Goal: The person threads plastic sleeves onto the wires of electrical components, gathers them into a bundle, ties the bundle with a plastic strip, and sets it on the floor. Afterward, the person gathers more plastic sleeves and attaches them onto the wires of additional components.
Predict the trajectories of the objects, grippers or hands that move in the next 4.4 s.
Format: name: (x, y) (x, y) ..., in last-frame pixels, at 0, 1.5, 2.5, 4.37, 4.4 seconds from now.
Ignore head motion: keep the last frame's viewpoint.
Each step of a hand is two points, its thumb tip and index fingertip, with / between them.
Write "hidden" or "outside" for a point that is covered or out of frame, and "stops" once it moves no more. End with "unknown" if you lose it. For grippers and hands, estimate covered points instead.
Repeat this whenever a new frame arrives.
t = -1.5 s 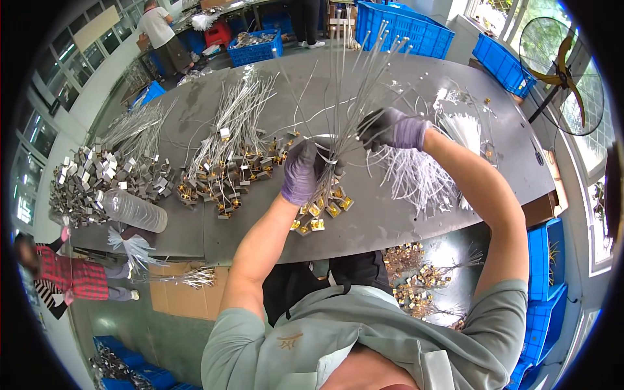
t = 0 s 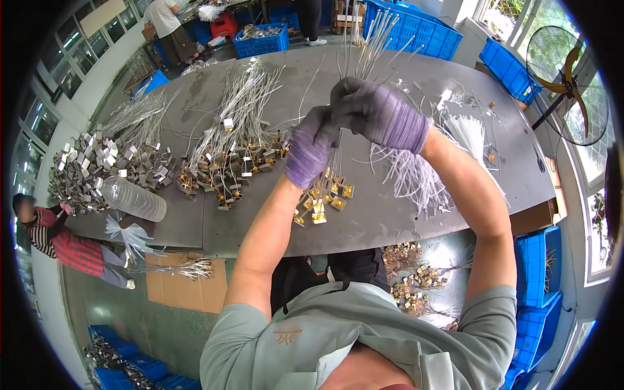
bundle of wired components: (331, 156) (330, 151) (318, 164) (316, 178) (316, 178)
white plastic tie strip: hidden (312, 131) (316, 145) (294, 159) (294, 157)
left hand: (336, 119)/(338, 118) (322, 117)/(317, 110) (287, 127)/(296, 143) (314, 160)/(302, 157) (314, 161)/(301, 157)
right hand: (345, 120)/(340, 118) (336, 126)/(327, 114) (333, 161)/(330, 154) (340, 178)/(336, 171) (341, 175)/(337, 168)

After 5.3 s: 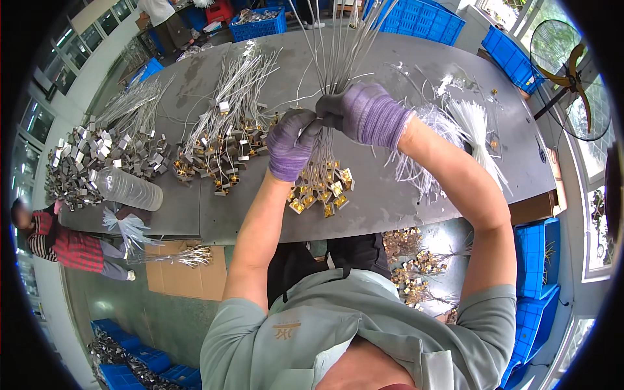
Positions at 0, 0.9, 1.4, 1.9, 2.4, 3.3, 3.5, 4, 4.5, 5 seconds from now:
bundle of wired components: (325, 151) (409, 206) (499, 275) (475, 289) (488, 295) hidden hidden hidden hidden hidden
bunch of clear plastic sleeves: hidden hidden hidden hidden hidden hidden hidden (463, 74) (398, 131) (388, 122)
left hand: (319, 122)/(312, 115) (383, 157)/(388, 145) (340, 204)/(339, 201) (321, 217)/(317, 215) (323, 221)/(320, 218) (318, 223)/(315, 221) (319, 218)/(317, 218) (347, 197)/(342, 195) (393, 120)/(393, 118) (395, 131)/(392, 121)
right hand: (326, 121)/(324, 112) (440, 119)/(434, 120) (540, 257)/(542, 258) (496, 293)/(498, 296) (510, 296)/(508, 297) (426, 129)/(437, 129) (429, 128)/(438, 123) (472, 92)/(482, 90) (408, 150)/(414, 134) (403, 140)/(402, 130)

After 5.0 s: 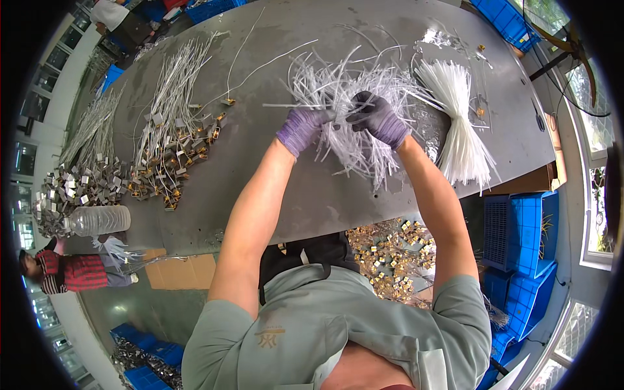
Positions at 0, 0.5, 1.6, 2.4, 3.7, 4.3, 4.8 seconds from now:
bunch of clear plastic sleeves: (327, 102) (277, 139) (266, 116) (262, 132) (305, 123) (264, 122) (241, 132)
metal component with wire: hidden hidden hidden hidden hidden (179, 194) (200, 211)
left hand: (334, 114)/(334, 99) (284, 129)/(282, 131) (277, 124)/(281, 117) (219, 106)/(229, 104) (188, 185)/(189, 185) (170, 191)/(171, 186) (194, 212)/(196, 210)
right hand: (349, 122)/(348, 109) (383, 81)/(381, 56) (282, 134)/(290, 123) (289, 154)/(290, 142) (307, 144)/(299, 137) (251, 157)/(251, 147) (219, 152)/(220, 146)

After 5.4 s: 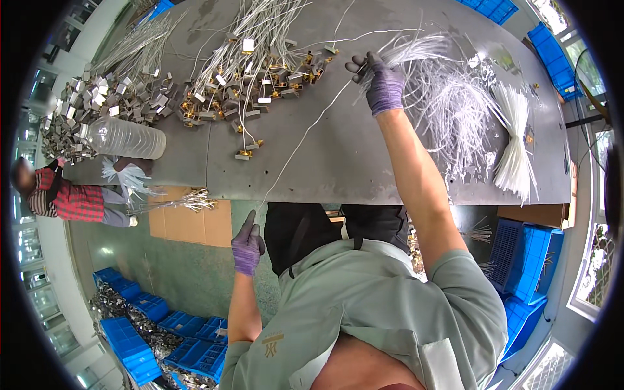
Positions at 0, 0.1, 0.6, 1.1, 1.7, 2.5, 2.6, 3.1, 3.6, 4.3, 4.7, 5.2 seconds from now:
bunch of clear plastic sleeves: (402, 56) (406, 58) (347, 83) (353, 76) (369, 66) (277, 90) (280, 89) (274, 92) (304, 78) (276, 125) (282, 128) (340, 74)
metal component with wire: (253, 229) (255, 228) (281, 240) (294, 220) (326, 137) (339, 119) stops
metal component with wire: hidden hidden hidden hidden hidden (249, 260) (252, 277) (252, 289) (249, 289) (265, 248) (275, 186) (321, 128)
left hand: (258, 227)/(254, 213) (257, 226)/(254, 212) (280, 217)/(281, 201) (294, 182)/(302, 172) (270, 122)/(251, 116) (249, 248)/(253, 257) (253, 266)/(258, 276) (255, 284)/(259, 294) (252, 281)/(257, 291) (262, 210)/(272, 228) (246, 162)/(267, 156) (325, 131)/(310, 116)
right hand: (371, 55)/(368, 55) (375, 57)/(371, 57) (330, 108)/(325, 107) (329, 110)/(329, 114) (352, 92)/(350, 96) (257, 118)/(255, 120) (258, 117)/(258, 122) (258, 123)/(263, 129) (275, 97)/(272, 103) (281, 142)/(285, 139) (285, 155)/(290, 158) (329, 104)/(329, 110)

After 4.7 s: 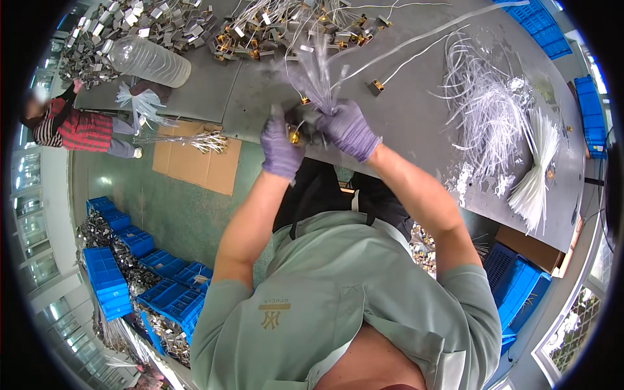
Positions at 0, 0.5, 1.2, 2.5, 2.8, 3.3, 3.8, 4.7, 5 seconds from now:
bunch of clear plastic sleeves: (318, 78) (390, 42) (413, 91) (420, 55) (415, 58) (373, 56) (358, 60) (439, 63) (392, 67)
metal component with wire: (294, 136) (360, 89) (363, 84) stops
metal component with wire: (304, 100) (304, 100) (262, 141) (259, 220) (280, 203) (294, 154) (319, 128) (350, 71) (350, 71)
left hand: (270, 104)/(293, 104) (360, 94)/(348, 76) (258, 118)/(261, 123) (253, 197)/(258, 207) (277, 172)/(280, 156) (272, 107)/(294, 111) (330, 124)/(327, 127) (303, 60)/(289, 37) (296, 67)/(284, 43)
right hand: (314, 106)/(318, 111) (371, 68)/(369, 75) (384, 107)/(384, 99) (384, 63)/(376, 64) (357, 75)/(346, 76) (337, 90)/(344, 107) (343, 96)/(351, 107) (409, 64)/(398, 67) (362, 84)/(358, 89)

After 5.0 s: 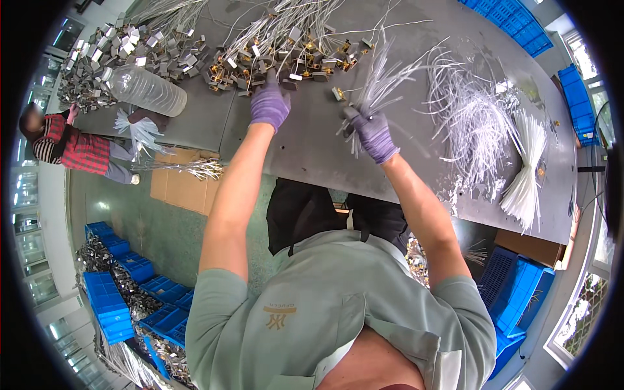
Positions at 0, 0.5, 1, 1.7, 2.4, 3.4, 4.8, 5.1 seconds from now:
bunch of clear plastic sleeves: (375, 90) (363, 99) (406, 69) (407, 58) (318, 99) (276, 151) (364, 66) (393, 52)
metal component with wire: (270, 83) (261, 94) (250, 222) (262, 235) (298, 161) (332, 87) hidden hidden
metal component with wire: hidden (274, 109) (274, 109) (274, 109) (274, 109) (270, 206) (241, 266) (258, 237)
left hand: (285, 95)/(273, 72) (273, 92)/(271, 94) (256, 218)/(258, 217) (267, 211)/(271, 211) (292, 129)/(301, 129) (268, 204)/(273, 191) (240, 251)/(241, 260) (256, 215)/(264, 219)
right hand: (347, 109)/(345, 113) (344, 117)/(345, 113) (364, 73)/(358, 74) (373, 71)/(364, 73) (311, 133)/(315, 136) (284, 179)/(283, 184) (333, 84)/(326, 84) (350, 74)/(341, 76)

